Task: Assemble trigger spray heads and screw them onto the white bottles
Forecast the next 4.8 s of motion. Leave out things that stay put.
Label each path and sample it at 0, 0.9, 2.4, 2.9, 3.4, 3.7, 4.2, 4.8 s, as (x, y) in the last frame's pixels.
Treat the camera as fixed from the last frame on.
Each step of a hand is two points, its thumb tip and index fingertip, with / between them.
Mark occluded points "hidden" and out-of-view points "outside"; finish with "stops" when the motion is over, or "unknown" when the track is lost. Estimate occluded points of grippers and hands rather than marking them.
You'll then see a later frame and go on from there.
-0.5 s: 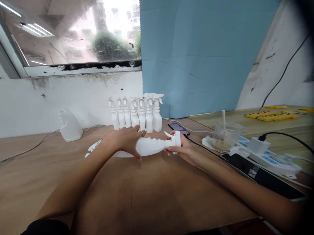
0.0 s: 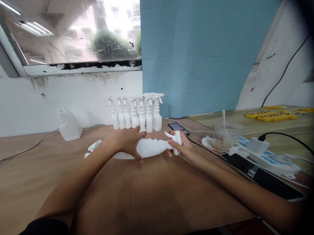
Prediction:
white plastic bottle: (141, 148) (141, 150) (138, 154) stops
left hand: (142, 161)/(144, 138) (142, 163)/(145, 139) (154, 155)/(148, 146) (158, 149)/(152, 149) (159, 147)/(152, 150) (159, 145)/(152, 149) (155, 148)/(152, 144) (155, 154)/(151, 143)
right hand: (168, 142)/(171, 135) (170, 141)/(171, 133) (166, 148)/(170, 134) (168, 144)/(172, 134) stops

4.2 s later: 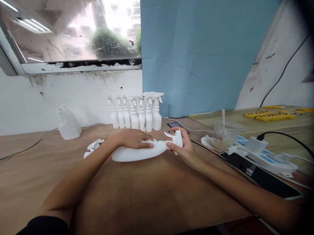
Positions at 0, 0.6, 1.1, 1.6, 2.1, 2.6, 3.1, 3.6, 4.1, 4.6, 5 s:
white plastic bottle: (139, 152) (140, 152) (145, 162) (143, 159) (143, 159) (147, 164) (147, 165) (143, 160) (139, 149) (137, 144) (140, 146)
white trigger spray head: (177, 140) (175, 139) (183, 137) (179, 140) (181, 140) (184, 138) (184, 138) (180, 136) (175, 146) (171, 139) (174, 138)
left hand: (155, 148)/(151, 143) (154, 153)/(150, 142) (159, 153)/(160, 150) (156, 155)/(155, 144) (159, 155)/(157, 143) (163, 157)/(162, 145) (165, 157)/(163, 148) (156, 151)/(155, 143) (151, 153)/(147, 142) (147, 148)/(145, 137) (150, 150)/(147, 138)
right hand: (168, 143)/(172, 131) (168, 141)/(168, 135) (172, 151)/(164, 132) (167, 150)/(163, 136) (171, 147)/(164, 131) (172, 146)/(165, 134) (173, 147)/(166, 133) (171, 144)/(166, 125) (170, 138)/(166, 134) (178, 131)/(166, 135) (172, 135)/(171, 142)

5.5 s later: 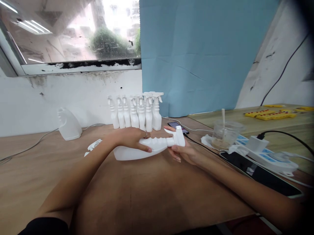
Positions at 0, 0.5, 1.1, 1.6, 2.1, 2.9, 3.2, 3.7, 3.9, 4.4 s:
white plastic bottle: (140, 149) (141, 153) (144, 162) (142, 154) (142, 153) (143, 153) (141, 152) (146, 148) (147, 150) (150, 153)
white trigger spray head: (178, 137) (179, 140) (181, 141) (179, 142) (179, 143) (179, 144) (177, 143) (180, 133) (182, 134) (186, 135)
left hand: (153, 152)/(148, 142) (154, 156)/(151, 146) (159, 161)/(152, 151) (155, 158)/(153, 145) (155, 158)/(152, 146) (154, 158)/(152, 146) (154, 157)/(152, 145) (157, 153)/(150, 141) (160, 156)/(152, 144) (162, 158)/(153, 146)
right hand: (171, 147)/(165, 129) (171, 150)/(164, 133) (176, 152)/(165, 139) (177, 139)/(166, 132) (180, 140)/(167, 134) (176, 141)/(166, 135) (177, 143)/(165, 134) (178, 135)/(175, 130) (179, 136)/(176, 131) (182, 136)/(181, 132)

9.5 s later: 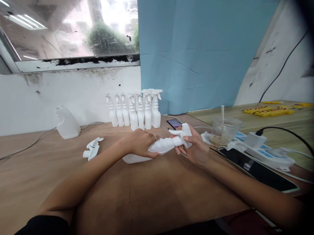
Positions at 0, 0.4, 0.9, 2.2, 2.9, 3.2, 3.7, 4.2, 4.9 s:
white plastic bottle: (149, 149) (149, 150) (148, 148) (126, 122) stops
white trigger spray head: (184, 135) (186, 137) (184, 133) (122, 100) stops
white trigger spray head: (95, 142) (95, 142) (95, 142) (95, 142) (103, 140) (131, 143) (143, 147) (143, 150) (145, 153)
white trigger spray head: (91, 153) (91, 153) (91, 153) (91, 153) (94, 153) (113, 150) (116, 152) (119, 154) (119, 154)
small white ring washer: hidden hidden hidden (149, 139) (146, 151) (146, 157) (150, 156) (151, 156) (155, 144)
left hand: (160, 155)/(155, 143) (161, 157)/(157, 143) (160, 151)/(154, 141) (127, 112)/(120, 112) (104, 146)/(104, 141) (126, 152)/(133, 147) (138, 157)/(143, 153) (132, 159)/(141, 149) (142, 160)/(144, 153)
right hand: (183, 137)/(181, 132) (183, 132)/(182, 133) (191, 128)/(178, 125) (149, 154)/(147, 143) (152, 159)/(146, 158) (151, 163)/(145, 164) (153, 156)/(149, 158) (152, 157)/(149, 157) (156, 146)/(155, 144)

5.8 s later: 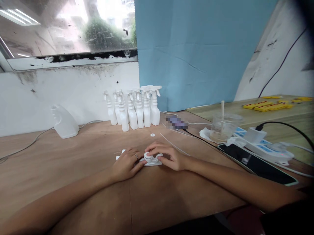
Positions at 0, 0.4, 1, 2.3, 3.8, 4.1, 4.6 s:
left hand: (146, 162)/(146, 160) (147, 168)/(146, 155) (146, 166)/(149, 157) (142, 165)/(143, 156) (142, 167)/(143, 161) (143, 167)/(143, 162) (143, 169)/(145, 163)
right hand: (157, 158)/(148, 156) (154, 160)/(150, 156) (150, 164)/(147, 159) (153, 159)/(144, 152) (150, 161)/(148, 157) stops

